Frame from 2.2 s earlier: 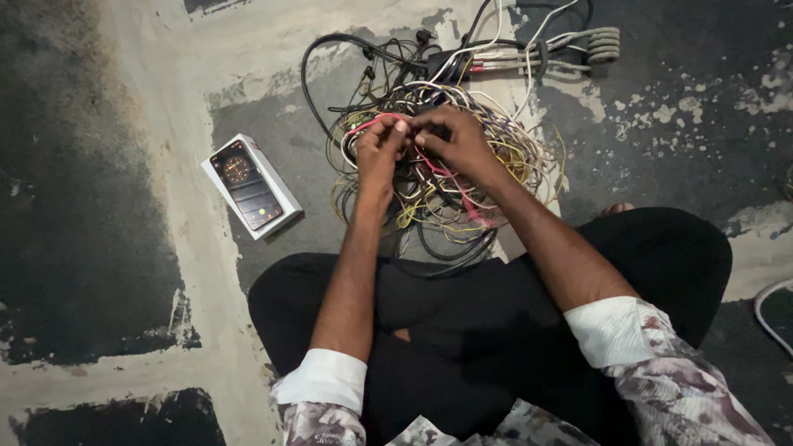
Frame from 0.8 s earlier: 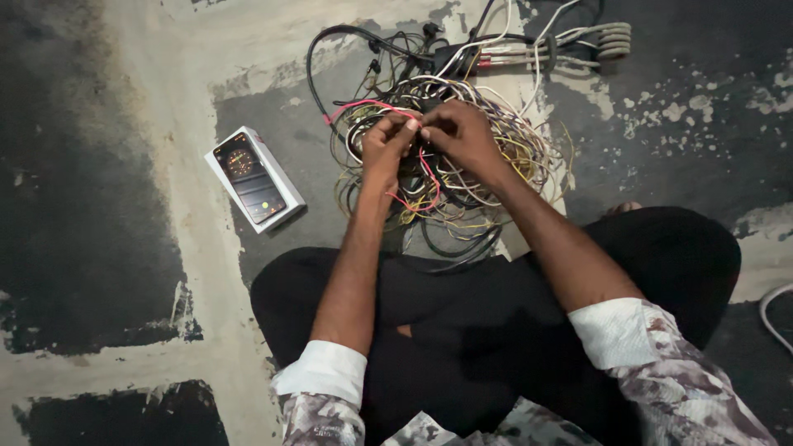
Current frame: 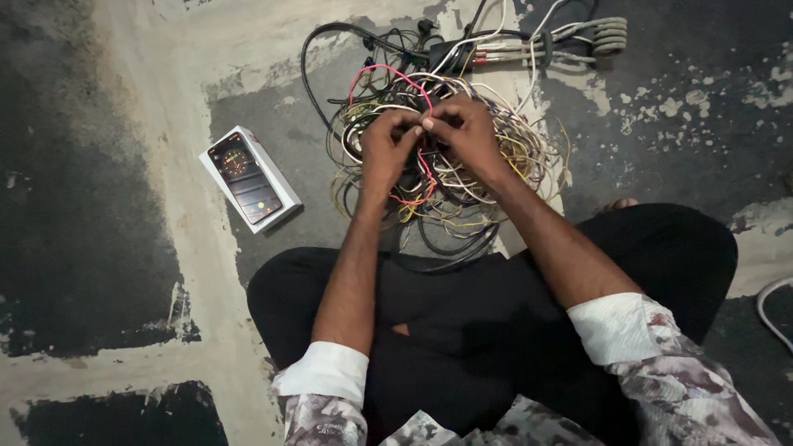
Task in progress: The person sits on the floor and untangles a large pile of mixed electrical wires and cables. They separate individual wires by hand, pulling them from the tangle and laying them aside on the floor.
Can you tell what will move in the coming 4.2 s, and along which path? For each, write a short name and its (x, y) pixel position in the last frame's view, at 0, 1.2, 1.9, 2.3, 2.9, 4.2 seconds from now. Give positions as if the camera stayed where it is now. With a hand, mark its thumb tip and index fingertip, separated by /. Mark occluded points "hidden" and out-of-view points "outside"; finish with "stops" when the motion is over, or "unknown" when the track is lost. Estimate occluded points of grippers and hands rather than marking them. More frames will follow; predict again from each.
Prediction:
left hand: (420, 128)/(418, 118) (421, 124)/(403, 110) (408, 128)/(399, 115) (414, 136)/(407, 122) (417, 129)/(410, 120) (427, 123)/(427, 124)
right hand: (428, 122)/(429, 117) (426, 124)/(434, 136) (420, 151)/(425, 143) (419, 150)/(423, 140) (426, 138)/(431, 133) (430, 136)/(431, 124)

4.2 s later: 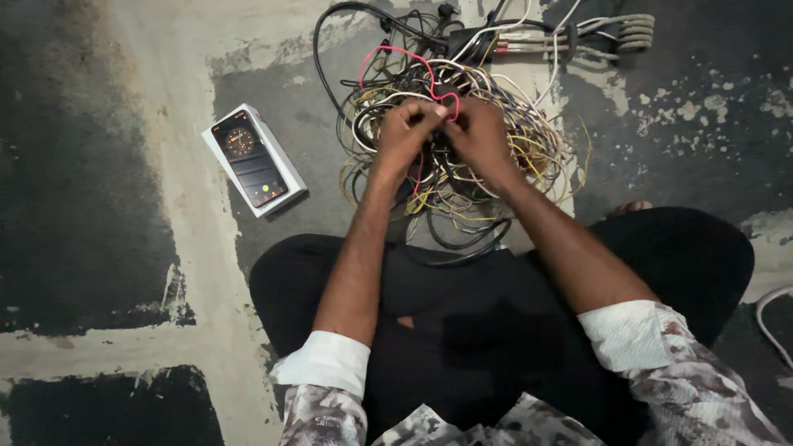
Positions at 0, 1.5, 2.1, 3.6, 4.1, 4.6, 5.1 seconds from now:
pink wire: (439, 98) (440, 102) (441, 104) (447, 94) (474, 69) (461, 71) (502, 26)
left hand: (442, 112)/(442, 113) (434, 108)/(431, 102) (440, 107)/(433, 95) (444, 118)/(445, 99) (454, 126)/(450, 115) (453, 119)/(447, 116) (457, 136)/(454, 125)
right hand: (444, 125)/(446, 113) (466, 102)/(466, 122) (462, 107)/(474, 98) (452, 106)/(454, 99) (476, 74)/(471, 79) (456, 99)/(457, 102) (544, 36)/(535, 40)

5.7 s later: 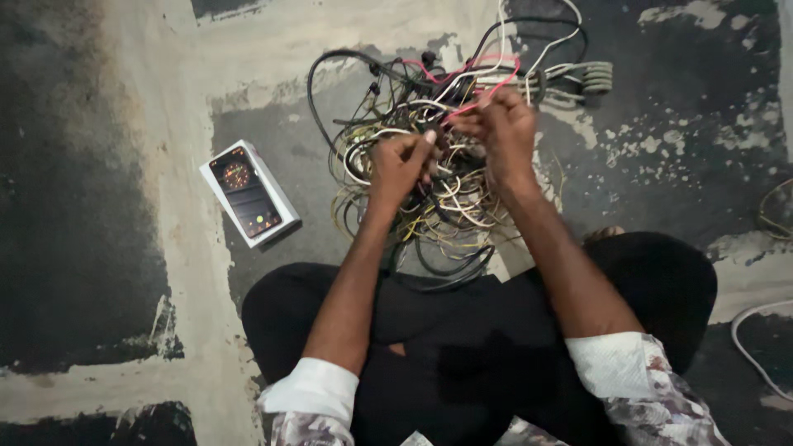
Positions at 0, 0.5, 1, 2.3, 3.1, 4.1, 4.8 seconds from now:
pink wire: (483, 81) (433, 93) (482, 124) (721, 289) (761, 147) (788, 223) (788, 223)
tangled pile of mixed wires: (434, 173) (442, 184) (442, 184) (442, 184) (442, 184) (452, 186) (454, 187)
left hand: (434, 136)/(439, 150) (412, 124)/(415, 124) (400, 132)/(408, 137) (554, 306)/(580, 271) (455, 213)/(465, 212) (383, 158)/(387, 150) (387, 154)/(389, 150)
right hand: (483, 96)/(479, 98) (447, 133)/(441, 133) (556, 77)/(542, 88) (738, 314)/(739, 298) (782, 195)/outside (537, 122)/(528, 112) (468, 212)/(471, 185)

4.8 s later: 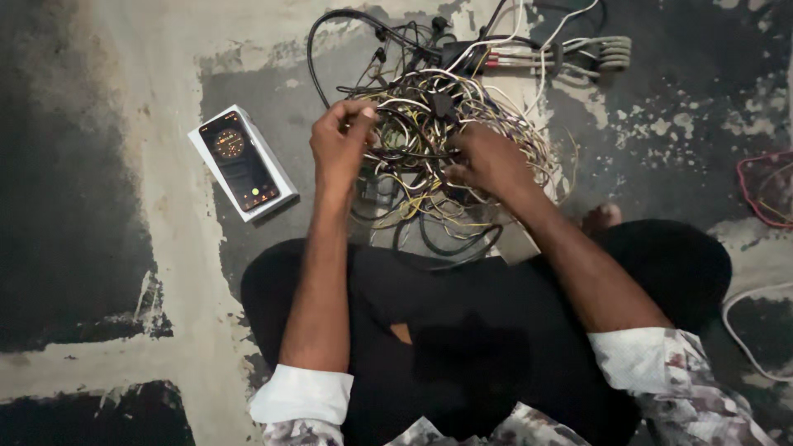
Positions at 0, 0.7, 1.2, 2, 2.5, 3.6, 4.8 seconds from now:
tangled pile of mixed wires: (436, 146) (440, 152) (438, 151) (436, 148) (438, 144) (440, 140) (448, 130)
left hand: (369, 112)/(371, 109) (357, 124)/(357, 121) (338, 116)/(339, 112) (375, 134)/(370, 135) (379, 145)/(372, 145) (417, 180)/(419, 175) (460, 205)/(461, 198)
right hand: (451, 176)/(454, 148) (450, 164)/(450, 158) (460, 141)/(462, 138) (473, 115)/(473, 111) (470, 135)/(471, 130) (455, 181)/(455, 167) (553, 145)/(556, 145)

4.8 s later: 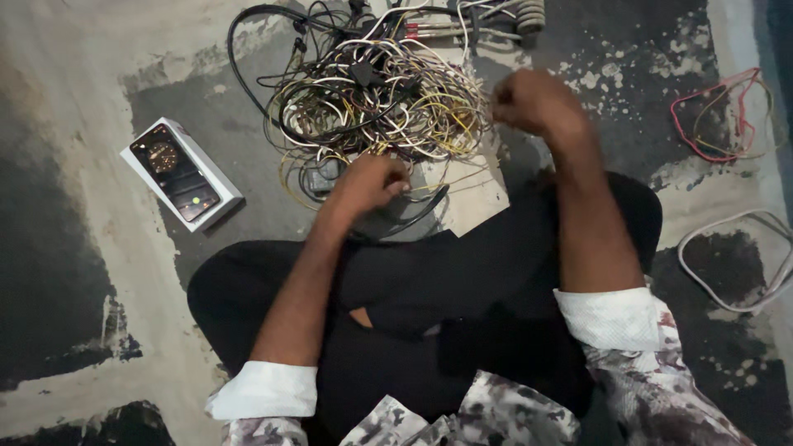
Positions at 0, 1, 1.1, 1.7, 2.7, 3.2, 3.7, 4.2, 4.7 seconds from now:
tangled pile of mixed wires: (378, 109) (379, 121) (377, 121) (377, 130) (388, 138) (386, 143) (386, 128) (387, 141) (391, 139)
left hand: (404, 187)/(404, 180) (317, 159)/(313, 159) (319, 161)/(313, 160) (343, 175)/(341, 170) (377, 147)/(370, 120) (384, 156)/(373, 119) (380, 156)/(377, 146) (364, 131)/(376, 101) (347, 128)/(373, 110)
right hand: (493, 112)/(497, 111) (475, 104)/(478, 104) (474, 105)/(478, 104) (448, 106)/(453, 102) (424, 165)/(393, 105) (417, 182)/(389, 153) (408, 126)/(405, 57) (400, 177)/(374, 116) (412, 143)/(413, 145)

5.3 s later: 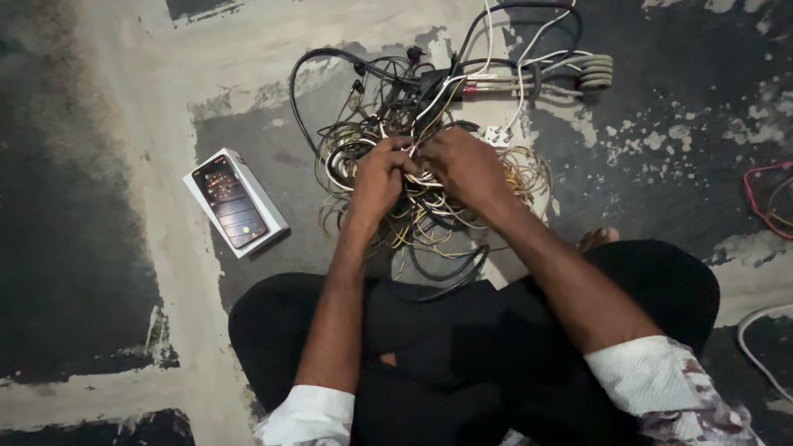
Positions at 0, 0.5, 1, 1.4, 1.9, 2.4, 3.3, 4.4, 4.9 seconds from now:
left hand: (394, 168)/(414, 166) (392, 167)/(416, 154) (394, 158)/(403, 125) (395, 155)/(400, 134) (411, 162)/(407, 135) (398, 154)/(402, 124) (423, 166)/(423, 151) (438, 175)/(437, 159) (446, 178)/(444, 172)
right hand: (429, 169)/(423, 154) (466, 137)/(464, 131) (514, 100)/(507, 107) (513, 127)/(513, 133) (496, 113)/(499, 109) (470, 149)/(477, 129) (513, 104)/(504, 89) (460, 188)/(466, 184) (467, 185)/(470, 187)

